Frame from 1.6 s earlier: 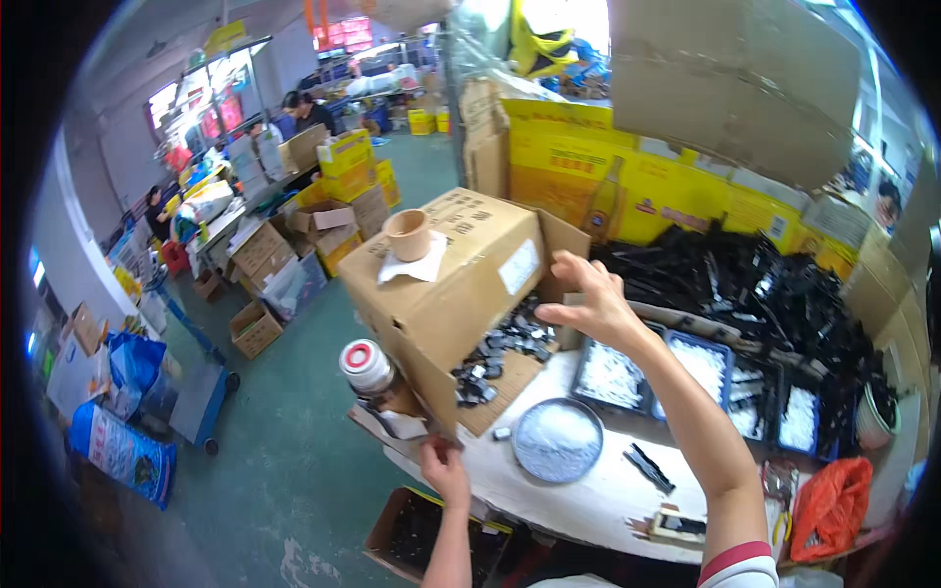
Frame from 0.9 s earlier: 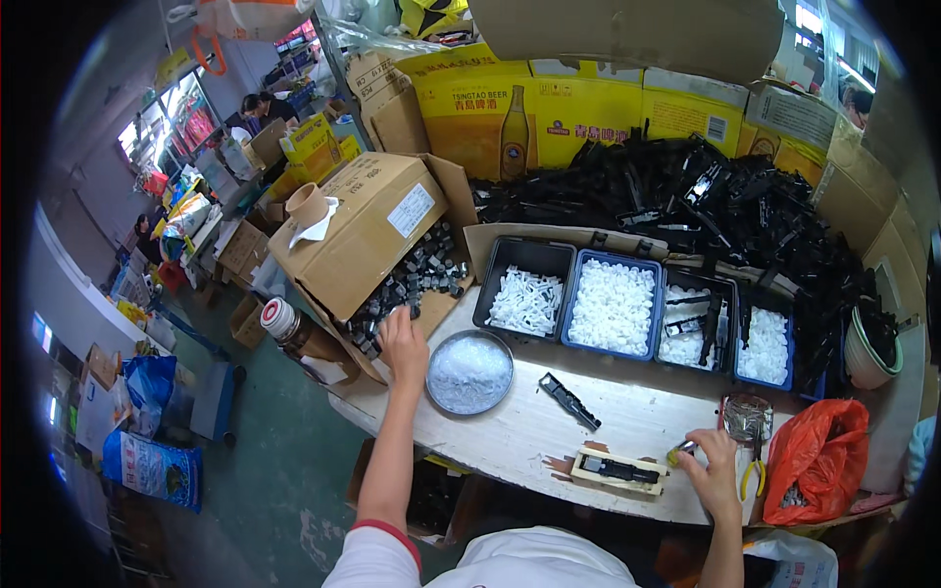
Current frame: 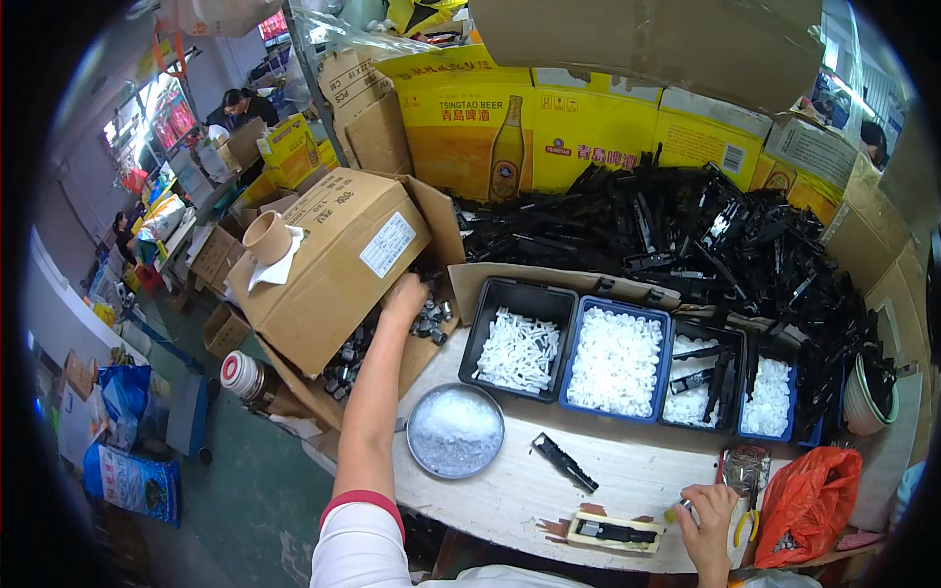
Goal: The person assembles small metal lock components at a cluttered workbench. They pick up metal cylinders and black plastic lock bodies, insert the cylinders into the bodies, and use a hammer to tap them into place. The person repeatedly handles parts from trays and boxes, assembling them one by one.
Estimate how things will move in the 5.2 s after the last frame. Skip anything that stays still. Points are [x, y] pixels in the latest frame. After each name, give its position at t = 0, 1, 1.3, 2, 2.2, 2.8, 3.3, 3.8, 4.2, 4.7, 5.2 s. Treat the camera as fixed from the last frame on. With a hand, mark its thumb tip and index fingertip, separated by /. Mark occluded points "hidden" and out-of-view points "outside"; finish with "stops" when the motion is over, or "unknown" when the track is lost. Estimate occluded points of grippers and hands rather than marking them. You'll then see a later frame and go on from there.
hammer with yellow tip: [687, 512] [703, 545] stops
black plastic lock body: [616, 532] [616, 532] [616, 532] [614, 538] [623, 541] [647, 549] stops
wooden jig: [613, 535] [604, 535] [598, 536] [610, 547] [618, 549] [644, 556] stops
small metal cylinder: hidden hidden [393, 433] [589, 527] stops
white plastic ring: hidden hidden hidden hidden hidden hidden [616, 388] [624, 520] [630, 533] [633, 523] [621, 517]
left hand: [423, 288]/[415, 287] [374, 413]/[372, 398] [403, 440]/[404, 432] [579, 516]/[578, 513] [580, 517]/[579, 513] [630, 384]/[626, 376] [614, 392]/[622, 381] [623, 527]/[633, 499] [624, 538]/[636, 504] [621, 531]/[630, 517] [617, 525]/[624, 510]
right hand: [678, 513]/[686, 502] [632, 541]/[636, 533] [608, 545]/[603, 531] [615, 541]/[616, 530] [632, 536]/[635, 524] [727, 463]/[732, 459] [733, 467]/[734, 463] [669, 518]/[667, 513] [641, 530]/[640, 527] [639, 534]/[642, 529] [629, 528]/[633, 523]

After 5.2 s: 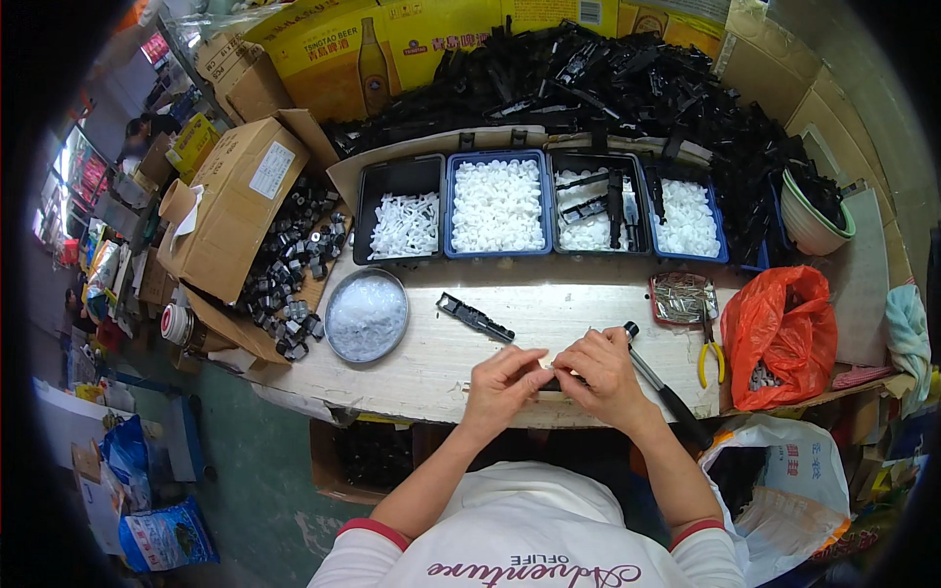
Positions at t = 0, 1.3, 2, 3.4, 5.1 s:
black plastic lock body: [567, 380] [567, 380] [567, 380] [538, 383] [561, 382]
left hand: [546, 373]/[549, 356] [589, 237]/[585, 235] [584, 285]/[587, 276] [533, 395]/[541, 373] [665, 259]/[664, 257]
right hand: [560, 374]/[561, 367] [611, 363]/[614, 359] [630, 328]/[626, 331] [556, 392]/[553, 386] [679, 317]/[682, 310]

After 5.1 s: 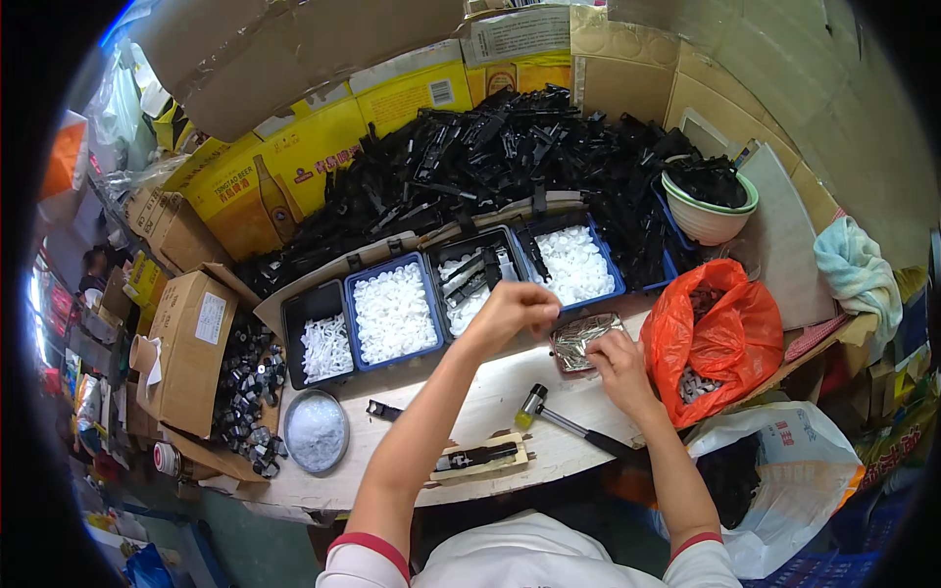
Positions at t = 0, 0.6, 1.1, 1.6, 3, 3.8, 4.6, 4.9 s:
small white plastic piece: [557, 309] [501, 432] [489, 439] [480, 447] hidden hidden hidden hidden
white plastic lever: hidden hidden hidden hidden hidden hidden [313, 350] [323, 437]
left hand: [552, 316]/[552, 313] [488, 435]/[495, 424] [477, 440]/[483, 432] [472, 451]/[471, 444] [485, 463]/[483, 454] [338, 336]/[337, 338] [312, 352]/[313, 347] [318, 423]/[317, 417]
right hand: [588, 362]/[588, 354] [516, 426]/[512, 423] [497, 435]/[491, 429] [490, 450]/[488, 443] [726, 324]/[725, 314] [701, 331]/[699, 322] [702, 326]/[700, 311] [713, 322]/[711, 313]

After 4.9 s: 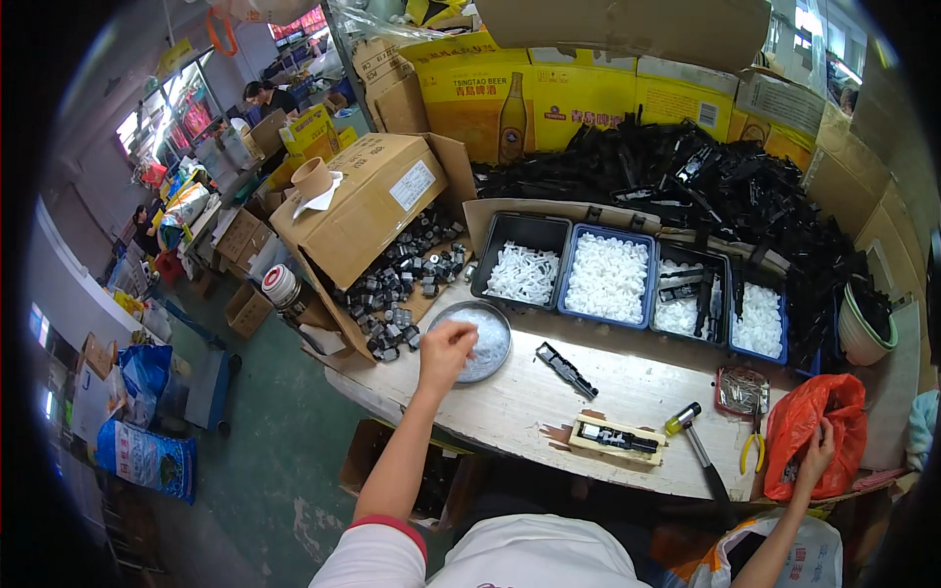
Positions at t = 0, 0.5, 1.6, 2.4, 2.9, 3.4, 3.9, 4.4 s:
white plastic lever: [472, 350] [479, 352] [597, 420] [608, 430] hidden hidden hidden hidden
left hand: [476, 334]/[478, 329] [482, 351]/[485, 350] [588, 416]/[590, 407] [599, 424]/[602, 420] [606, 431]/[609, 419] [611, 447]/[616, 424] [610, 448]/[616, 432] [606, 450]/[617, 443]
right hand: [819, 428]/[820, 421] [791, 420]/[794, 412] [620, 450]/[626, 422] [625, 453]/[628, 441] [651, 457]/[652, 440] [652, 455]/[657, 438] [644, 452]/[645, 437] [654, 458]/[648, 443]

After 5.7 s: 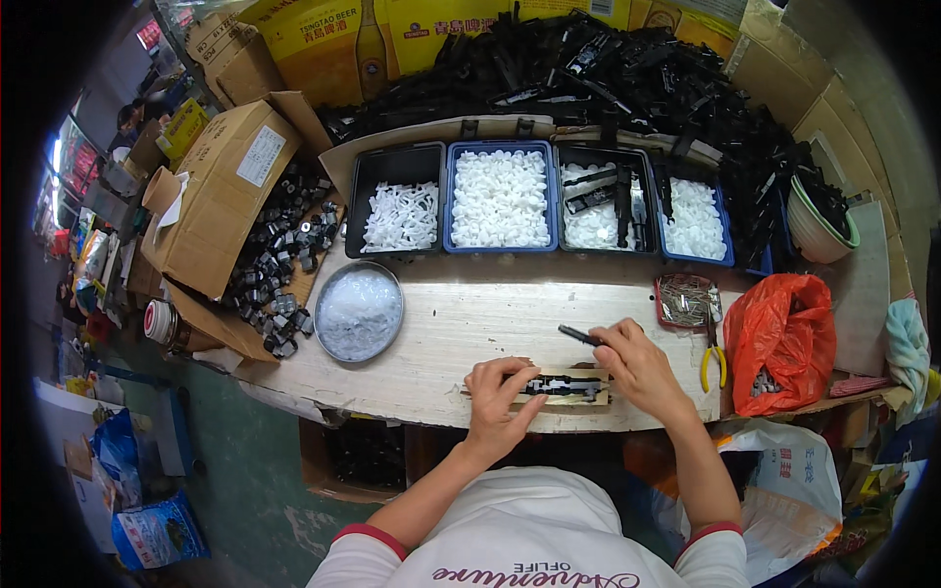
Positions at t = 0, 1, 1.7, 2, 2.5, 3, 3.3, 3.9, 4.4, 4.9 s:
hammer with yellow tip: [674, 392] [674, 392] [648, 413] [642, 412] [624, 405] [596, 380] [623, 381] [646, 383] stops
yellow-handled pliers: [712, 354] [712, 354] [712, 354] [712, 354] [712, 354] [712, 354] [712, 354] [708, 349] [613, 399] [575, 416]
black plastic lock cover: [588, 340] [535, 385] [550, 384] [553, 385] [545, 384] [545, 384] [545, 384] [536, 361] [532, 389] [522, 401]
black plastic lock body: [557, 387] [536, 389] [550, 389] [553, 390] [546, 387] [546, 387] [546, 387] [535, 365] [531, 392] [522, 404]
wooden jig: [560, 394] [560, 394] [560, 394] [560, 394] [560, 394] [537, 392] [546, 390] [554, 387] stops
left hand: [541, 399]/[538, 374] [515, 398]/[520, 369] [514, 397]/[558, 390] [512, 398]/[555, 389] [513, 392]/[539, 346] [505, 401]/[490, 351] [508, 408]/[497, 354] [533, 361]/[535, 324] [537, 393]/[542, 373] [536, 406]/[535, 385]
right hand: [599, 359]/[597, 336] [560, 394]/[560, 367] [626, 409]/[629, 391] [613, 410]/[623, 401] [586, 393]/[598, 392] [549, 373]/[566, 375] [584, 366]/[597, 371] [701, 361]/[714, 354] [609, 415]/[620, 412] [571, 439]/[586, 430]

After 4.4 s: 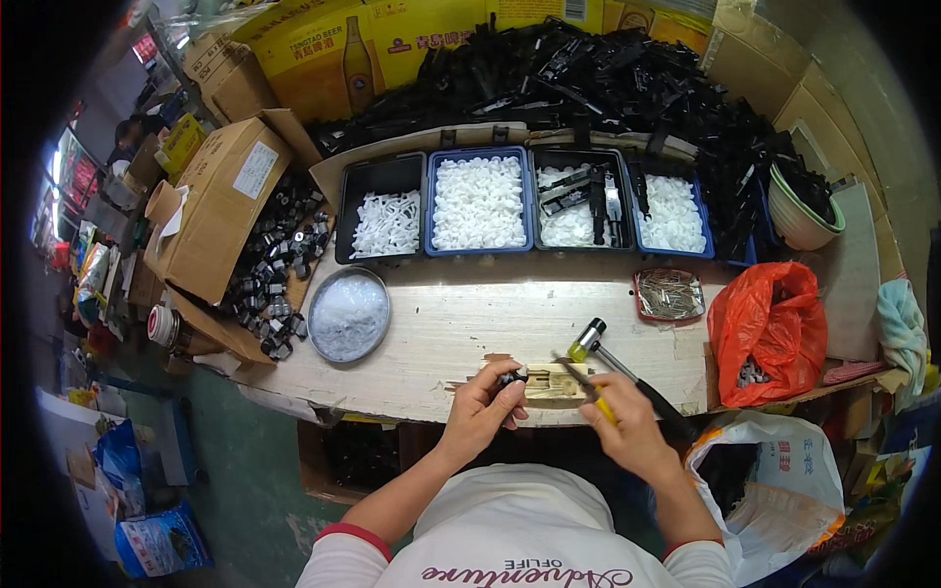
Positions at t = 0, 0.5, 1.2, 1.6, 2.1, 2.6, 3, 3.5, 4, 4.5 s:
yellow-handled pliers: [591, 391] [553, 409] [538, 403] [692, 338] [700, 345] [700, 345] [700, 345] hidden hidden hidden
black plastic lock cover: [510, 382] [501, 395] [391, 479] hidden hidden hidden hidden hidden hidden hidden
black plastic lock body: [510, 385] [502, 398] [392, 480] hidden hidden hidden hidden hidden hidden hidden
small metal cylinder: hidden hidden hidden hidden [298, 331] [287, 370] [394, 392] [426, 369] stops
black plastic lock shell: [597, 206] [597, 206] [597, 206] [597, 206] [597, 206] [597, 206] [602, 182] [647, 240] stops
black plastic lock shell: hidden hidden hidden hidden [570, 184] [570, 184] [570, 184] [570, 184] [583, 174] [574, 234]
left hand: [516, 386]/[522, 368] [516, 399]/[515, 379] [415, 447]/[419, 439] [312, 351]/[302, 339] [314, 347]/[307, 339] [295, 371]/[289, 364] [396, 394]/[388, 383] [434, 377]/[424, 363] stops
right hand: [588, 407]/[601, 404] [552, 432]/[567, 423] [542, 420]/[554, 410] [682, 341]/[694, 341] [611, 250]/[609, 241] [615, 226]/[622, 224] [598, 231]/[603, 227] [607, 234]/[601, 220] [592, 190]/[587, 179] [581, 194]/[568, 190]

